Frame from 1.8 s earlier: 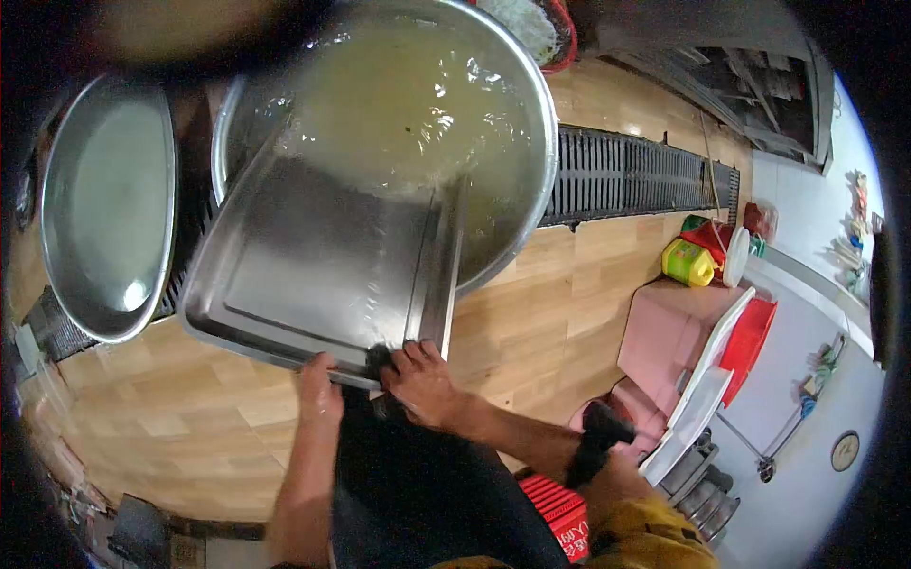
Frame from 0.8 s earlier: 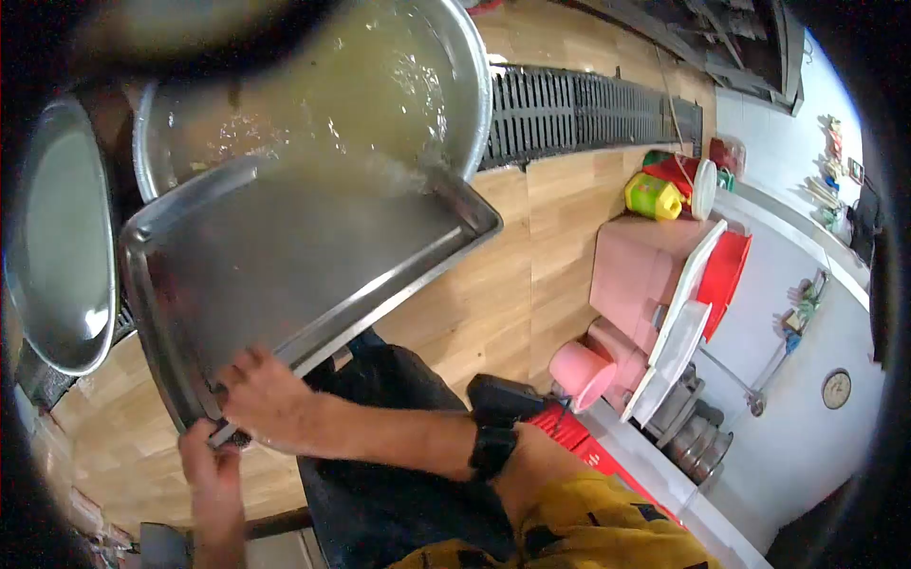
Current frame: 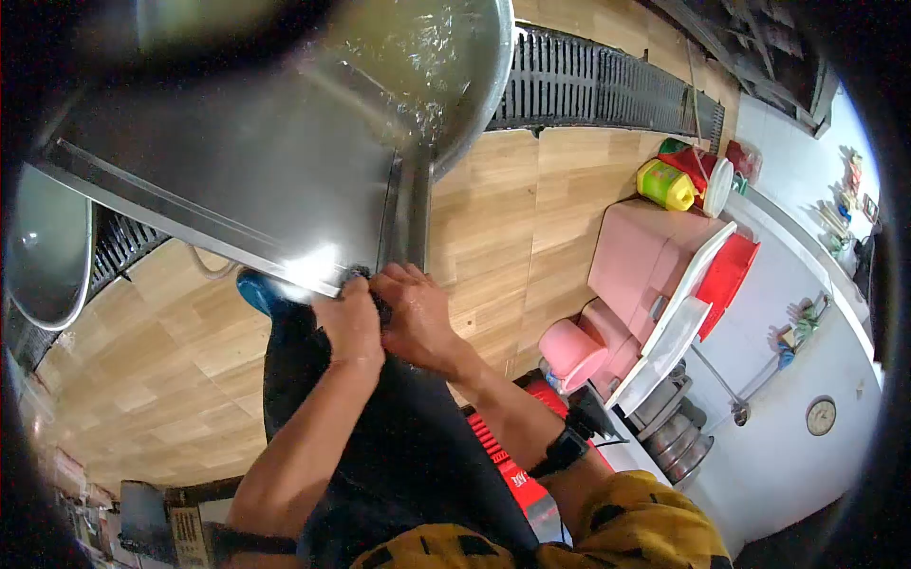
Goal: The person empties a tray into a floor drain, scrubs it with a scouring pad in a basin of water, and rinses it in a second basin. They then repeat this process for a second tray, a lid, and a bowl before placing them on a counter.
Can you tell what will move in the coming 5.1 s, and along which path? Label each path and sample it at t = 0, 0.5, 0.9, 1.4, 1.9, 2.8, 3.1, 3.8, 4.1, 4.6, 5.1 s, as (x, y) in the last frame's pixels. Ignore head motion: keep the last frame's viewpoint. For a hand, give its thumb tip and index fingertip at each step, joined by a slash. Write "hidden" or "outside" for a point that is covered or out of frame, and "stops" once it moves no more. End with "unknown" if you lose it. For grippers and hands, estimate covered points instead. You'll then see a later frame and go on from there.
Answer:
rectangular stainless steel tray: (242, 156) (266, 175) (307, 178) (279, 197) (243, 200) (208, 171) (190, 157) (218, 184) (220, 175) (238, 164) (261, 144)
dark scouring pad: (373, 292) (364, 280) (365, 325) (405, 288) (343, 234) (283, 119) (228, 205) (174, 191) (156, 245) (325, 120) (328, 226)
left hand: (363, 280)/(338, 257) (316, 273)/(307, 258) (320, 310)/(313, 283) (184, 342)/(186, 320) (229, 317)/(212, 296) (185, 276)/(175, 261) (148, 258)/(133, 239) (200, 304)/(186, 285) (201, 297)/(188, 284) (213, 276)/(199, 254) (224, 278)/(209, 261)
right hand: (380, 313)/(378, 292) (379, 301)/(366, 288) (394, 335)/(387, 323) (426, 301)/(419, 288) (369, 248)/(357, 240) (293, 115)/(288, 91) (243, 207)/(236, 166) (174, 168)/(174, 161) (176, 253)/(163, 253) (330, 125)/(329, 106) (350, 225)/(343, 217)

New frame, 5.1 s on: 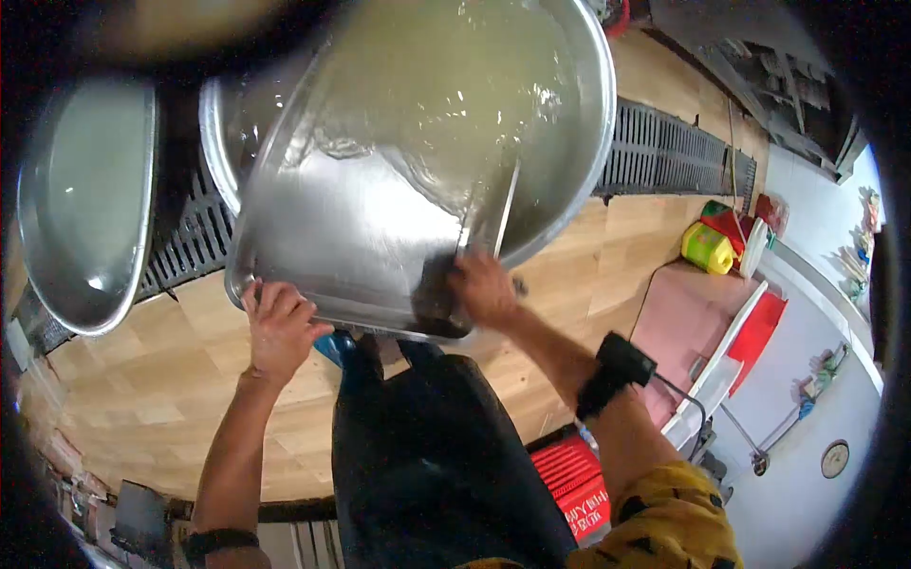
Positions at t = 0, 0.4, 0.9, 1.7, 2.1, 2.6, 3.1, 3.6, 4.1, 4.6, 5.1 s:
rectangular stainless steel tray: (384, 192) (395, 192) (405, 187) outside (168, 283) (177, 284) (198, 300) (224, 279) (224, 286) (227, 278) (245, 289)
dark scouring pad: (438, 289) (429, 305) (488, 185) (567, 314) (533, 204) (213, 407) (365, 186) (344, 216) (473, 224) (403, 197) (336, 253)
left hand: (327, 334)/(312, 313) (332, 334)/(316, 313) (360, 328)/(365, 308) unknown
right hand: (463, 291)/(455, 282) (448, 313)/(445, 298) (517, 182)/(516, 174) (569, 301)/(569, 292) (526, 186)/(518, 180) (263, 448)/(232, 415) (367, 168)/(368, 148) (346, 208)/(347, 188) (478, 193)/(481, 189) (412, 189)/(417, 169) (347, 262)/(344, 243)

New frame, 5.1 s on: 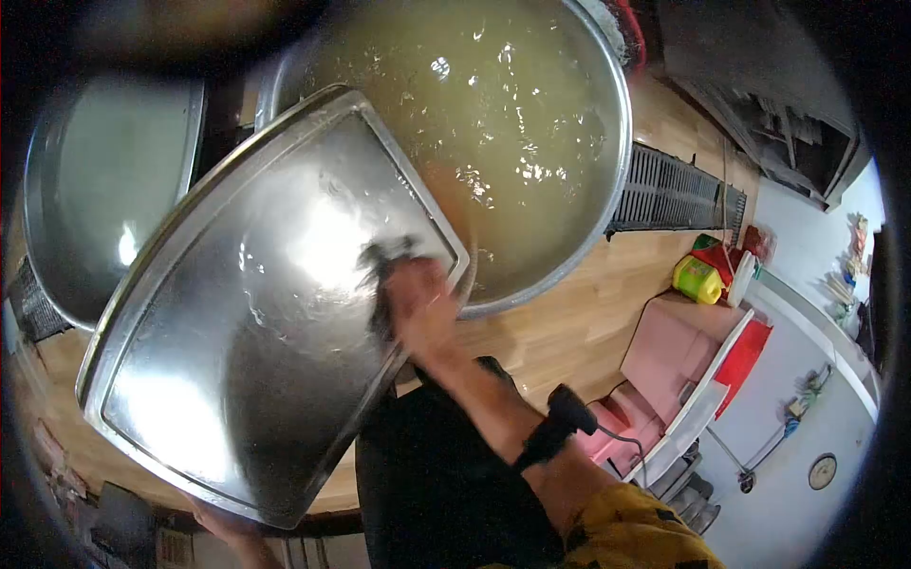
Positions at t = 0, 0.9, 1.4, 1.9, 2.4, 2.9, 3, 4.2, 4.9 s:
rectangular stainless steel tray: (270, 306) (269, 312) (275, 306) (270, 321) (237, 333) (260, 320) (278, 315) (321, 263) (339, 230)
dark scouring pad: (387, 282) (497, 256) (470, 253) (312, 130) (130, 279) (365, 143) (422, 118) (518, 195) (505, 255)
left hand: (206, 482)/(187, 474) (218, 484)/(187, 480) (204, 482)/(190, 470) (190, 470)/(201, 452) (182, 422)/(202, 417) (190, 418)/(209, 415) (198, 415)/(214, 415) (238, 408)/(247, 393) (241, 344)/(250, 324)
right hand: (398, 290)/(397, 273) (503, 255)/(505, 249) (470, 244)/(461, 227) (307, 107)/(309, 103) (134, 277)/(132, 267) (327, 121)/(342, 108) (393, 97)/(407, 87) (523, 176)/(518, 179) (501, 233)/(493, 226)

